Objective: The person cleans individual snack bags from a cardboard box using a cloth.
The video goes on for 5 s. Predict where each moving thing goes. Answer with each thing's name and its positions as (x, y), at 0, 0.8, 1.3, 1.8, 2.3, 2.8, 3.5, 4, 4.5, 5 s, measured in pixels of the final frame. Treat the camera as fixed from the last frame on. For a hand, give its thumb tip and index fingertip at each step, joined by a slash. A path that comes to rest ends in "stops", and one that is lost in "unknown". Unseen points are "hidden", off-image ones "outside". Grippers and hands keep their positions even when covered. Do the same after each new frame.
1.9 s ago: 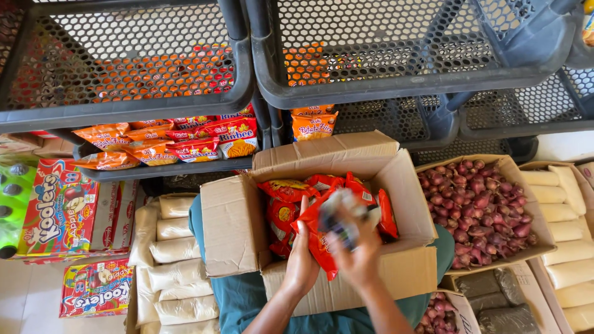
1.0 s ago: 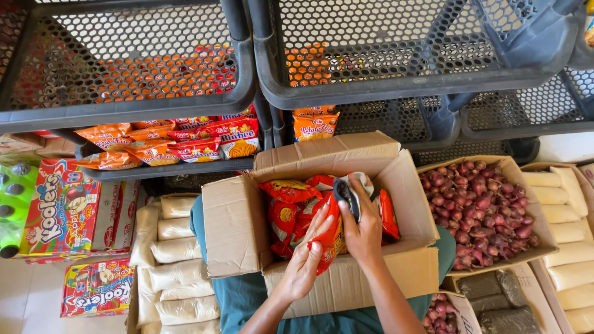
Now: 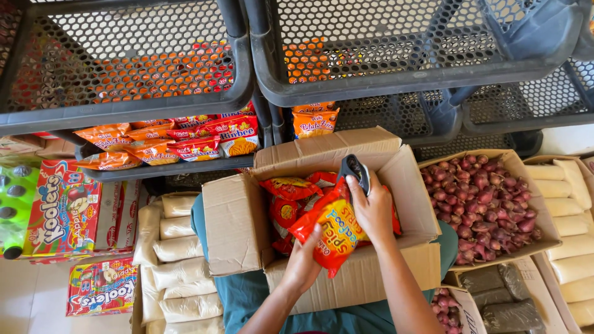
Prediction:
red Spicy Seafood Curls snack bag: (331, 228) (318, 225) (327, 227) (327, 234) (335, 239) (344, 233) (336, 235) (330, 239) (336, 234) (351, 252)
grey and black cloth: (355, 173) (344, 205) (355, 193) (352, 191) (366, 196) (375, 195) (376, 229) (364, 226) (383, 228) (389, 214)
left hand: (320, 229)/(325, 215) (300, 223)/(317, 210) (306, 226)/(325, 217) (308, 234)/(322, 222) (309, 242)/(320, 219) (293, 215)/(293, 193) (336, 206)/(336, 206) (343, 219)/(344, 217) (330, 210)/(332, 211) (352, 253)/(359, 207)
right hand: (349, 180)/(353, 172) (334, 212)/(343, 191) (346, 209)/(351, 188) (341, 207)/(346, 182) (354, 199)/(353, 185) (366, 199)/(367, 189) (371, 239)/(373, 214) (356, 233)/(355, 215) (378, 236)/(375, 215) (387, 215)/(384, 199)

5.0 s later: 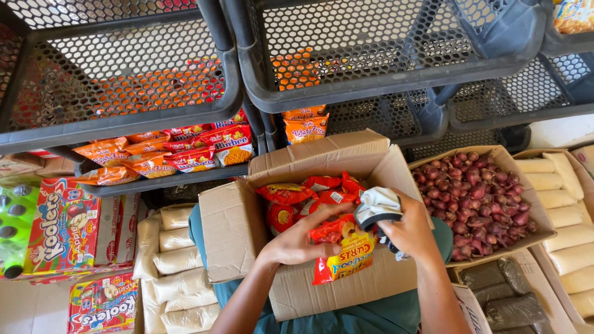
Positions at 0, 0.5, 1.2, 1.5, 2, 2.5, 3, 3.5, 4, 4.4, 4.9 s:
red Spicy Seafood Curls snack bag: (343, 248) (345, 224) (322, 211) (323, 221) (335, 207) (330, 230) (353, 193) (319, 220) (321, 199) (323, 199) (338, 234)
grey and black cloth: (379, 210) (405, 194) (347, 208) (348, 201) (342, 228) (368, 223) (393, 207) (359, 239) (343, 198) (338, 220) (367, 199)
left hand: (341, 247)/(347, 203) (320, 208)/(336, 193) (315, 219)/(323, 202) (311, 218)/(330, 214) (304, 212)/(323, 196) (297, 208)/(329, 200) (302, 220)/(314, 210) (308, 215)/(322, 210) (320, 224)/(321, 205) (314, 229)/(325, 216) (315, 233)/(324, 207)
right hand: (376, 211)/(373, 196) (395, 199)/(396, 180) (326, 219)/(340, 189) (335, 208)/(352, 183) (318, 243)/(334, 212) (352, 238)/(352, 227) (370, 211)/(389, 197) (355, 255)/(351, 228) (328, 217)/(345, 185) (318, 236)/(335, 205) (359, 192)/(354, 196)

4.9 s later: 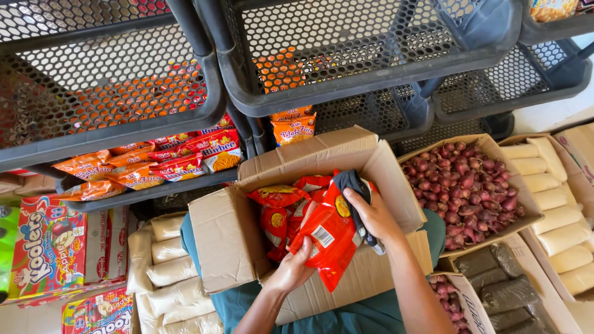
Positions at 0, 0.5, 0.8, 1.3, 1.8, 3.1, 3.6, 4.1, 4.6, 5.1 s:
red Spicy Seafood Curls snack bag: (329, 233) (332, 221) (326, 226) (312, 233) (324, 232) (322, 235) (320, 238) (327, 232) (326, 242) (320, 235)
grey and black cloth: (355, 195) (369, 193) (363, 198) (335, 205) (346, 193) (367, 203) (362, 203) (352, 212) (348, 219) (360, 228)
left hand: (306, 235)/(313, 208) (332, 248)/(326, 222) (325, 243)/(312, 207) (320, 245)/(319, 228) (327, 244)/(318, 210) (315, 249)/(318, 224) (314, 253)/(314, 223) (323, 216)/(323, 206) (326, 219)/(323, 212) (313, 209)/(311, 208)
right hand: (347, 189)/(343, 193) (362, 184)/(359, 185) (355, 191)/(351, 191) (320, 230)/(332, 193) (338, 203)/(337, 185) (355, 199)/(353, 195) (351, 200)/(349, 197) (343, 214)/(342, 202) (336, 227)/(333, 214) (355, 238)/(354, 218)

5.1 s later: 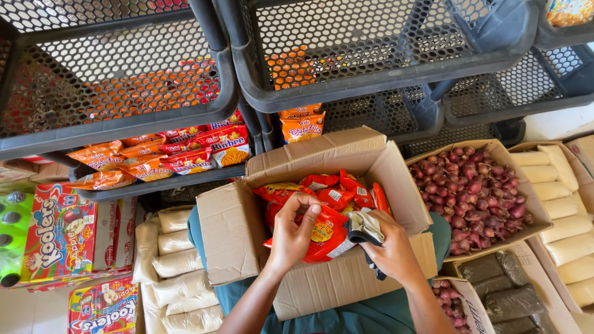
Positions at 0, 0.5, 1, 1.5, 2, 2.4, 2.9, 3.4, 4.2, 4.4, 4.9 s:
red Spicy Seafood Curls snack bag: (325, 234) (327, 229) (327, 238) (338, 237) (318, 202) (308, 214) (307, 217) (308, 206) (316, 209) (320, 214) (317, 200)
grey and black cloth: (366, 229) (372, 222) (359, 221) (364, 205) (333, 209) (330, 210) (331, 204) (353, 209) (368, 213) (373, 200) (323, 223)
left hand: (319, 207)/(317, 206) (311, 208)/(311, 206) (326, 228)/(340, 215) (330, 244)/(335, 228) (311, 218)/(323, 210) (307, 225)/(314, 209) (304, 224)/(317, 216) (286, 212)/(306, 199) (290, 217)/(308, 204) (294, 223)/(314, 209) (300, 238)/(312, 225)
right hand: (360, 239)/(359, 219) (376, 230)/(373, 207) (378, 231)/(358, 205) (376, 218)/(361, 188) (316, 229)/(327, 196) (318, 226)/(327, 200) (314, 215)/(324, 191) (344, 218)/(341, 208) (360, 217)/(353, 206) (374, 207)/(367, 197) (307, 248)/(318, 216)

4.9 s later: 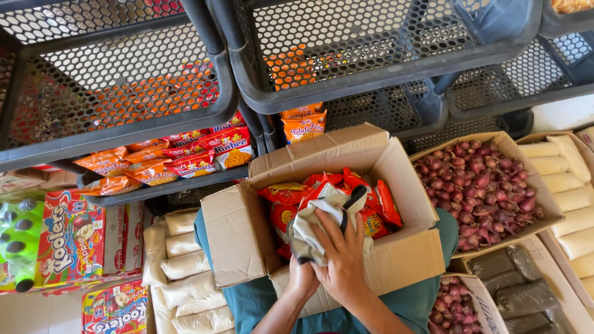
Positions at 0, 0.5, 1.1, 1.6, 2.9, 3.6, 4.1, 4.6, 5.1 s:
red Spicy Seafood Curls snack bag: (320, 199) (318, 208) (332, 235) (326, 226) (327, 211) (335, 241) (346, 243) (342, 225) (339, 221)
grey and black cloth: (325, 224) (326, 230) (369, 219) (354, 218) (329, 224) (352, 205) (364, 214) (377, 199) (366, 198)
left hand: (304, 238)/(315, 225) (307, 238)/(316, 226) (313, 227)/(325, 216) (309, 228)/(313, 211) (311, 233)/(327, 225) (318, 238)/(329, 225) (330, 259)/(337, 223) (332, 219)/(341, 219) (324, 223)/(345, 211)
right hand: (310, 249)/(320, 216) (317, 250)/(325, 223) (394, 207)/(385, 194) (361, 227)/(362, 207) (324, 238)/(327, 219) (343, 209)/(353, 180) (352, 215)/(354, 196) (371, 198)/(381, 179) (362, 200)/(372, 187)

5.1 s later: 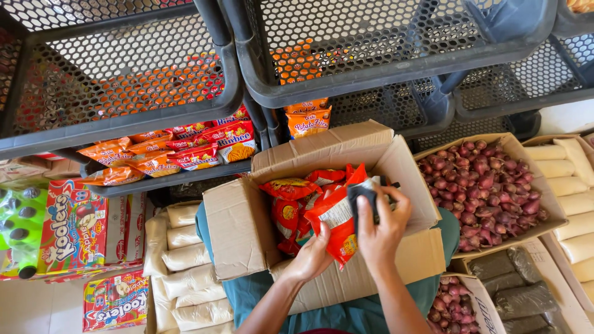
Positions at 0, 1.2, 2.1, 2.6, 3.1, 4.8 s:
red Spicy Seafood Curls snack bag: (339, 220) (343, 233) (348, 227) (328, 210) (329, 230) (336, 231)
grey and black cloth: (366, 198) (368, 196) (399, 200) (332, 229) (365, 204) (386, 216)
left hand: (323, 222)/(345, 210) (338, 251)/(344, 228) (320, 223)/(331, 211) (314, 244)/(321, 254) (303, 234)/(321, 227) outside/(328, 309)
right hand: (362, 199)/(372, 186) (361, 197)/(376, 185) (395, 190)/(401, 182) (308, 245)/(319, 224) (352, 208)/(364, 197) (378, 208)/(395, 204)

